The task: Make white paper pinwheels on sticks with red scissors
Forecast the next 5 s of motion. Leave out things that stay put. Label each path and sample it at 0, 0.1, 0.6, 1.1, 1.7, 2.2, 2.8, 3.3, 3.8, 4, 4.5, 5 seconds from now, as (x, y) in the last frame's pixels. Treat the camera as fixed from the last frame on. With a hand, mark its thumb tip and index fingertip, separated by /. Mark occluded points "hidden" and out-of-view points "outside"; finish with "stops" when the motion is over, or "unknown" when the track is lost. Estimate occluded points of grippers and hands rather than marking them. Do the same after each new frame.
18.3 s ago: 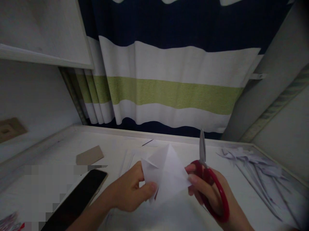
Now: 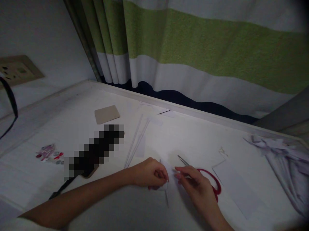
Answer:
white pinwheel paper square: (168, 182) (169, 182) (167, 182) (165, 176) (166, 176) (166, 176) (166, 176) (166, 177) (165, 176) (165, 175) (166, 176) (169, 180)
small white pin: (174, 171) (175, 171) (172, 174) (165, 185) (166, 185) (165, 184) (165, 183) (165, 184) (164, 184) (164, 184) (165, 185) (164, 189)
left hand: (164, 183)/(168, 186) (165, 183)/(168, 186) (163, 183)/(166, 186) (163, 178)/(163, 182) (165, 179)/(165, 185) (164, 179)/(165, 184) (163, 179)/(165, 183) (163, 180)/(165, 184) (165, 179)/(165, 182) (165, 179)/(164, 181) (165, 196)/(166, 183) (166, 196)/(165, 188)
right hand: (178, 175)/(175, 171) (178, 177)/(175, 173) (174, 176)/(174, 175) (167, 190)/(167, 192) (167, 191)/(166, 193) (167, 191)/(165, 193) (166, 191)/(165, 192) (167, 190)/(164, 192) (164, 193)/(164, 187) (167, 193)/(164, 185) (168, 190)/(165, 188) (182, 181)/(185, 176)

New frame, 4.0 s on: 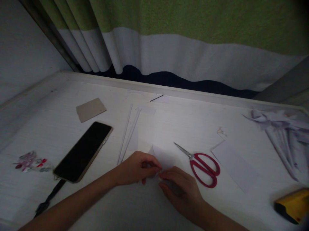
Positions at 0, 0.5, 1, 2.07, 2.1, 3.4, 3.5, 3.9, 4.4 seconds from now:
white pinwheel paper square: (160, 166) (161, 168) (164, 171) (159, 181) (159, 180) (160, 178) (160, 178) (159, 178) (157, 175)
small white pin: (159, 176) (160, 177) (160, 181) (154, 185) stops
left hand: (159, 171)/(160, 172) (160, 189)/(161, 174) (161, 189)/(161, 180) (155, 194)/(157, 184) (155, 194)/(157, 184) (154, 195)/(157, 183) (154, 194)/(157, 183) (154, 196)/(157, 184) (154, 198)/(155, 185)
right hand: (163, 185)/(158, 178) (164, 181)/(159, 181) (178, 169)/(181, 164) (169, 199)/(166, 197) (169, 200)/(166, 199) (173, 188)/(168, 188) (174, 187)/(168, 187) (171, 189)/(162, 191) (163, 178)/(159, 179)

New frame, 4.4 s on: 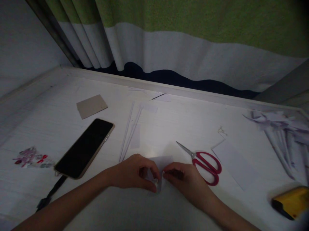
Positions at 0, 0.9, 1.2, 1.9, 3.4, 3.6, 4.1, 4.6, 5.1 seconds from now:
left hand: (157, 194)/(158, 182) (160, 196)/(158, 180) (161, 194)/(158, 177) (162, 195)/(161, 178) (162, 195)/(160, 180) (163, 195)/(160, 179) (161, 195)/(159, 181) (162, 196)/(159, 183) (162, 190)/(159, 182)

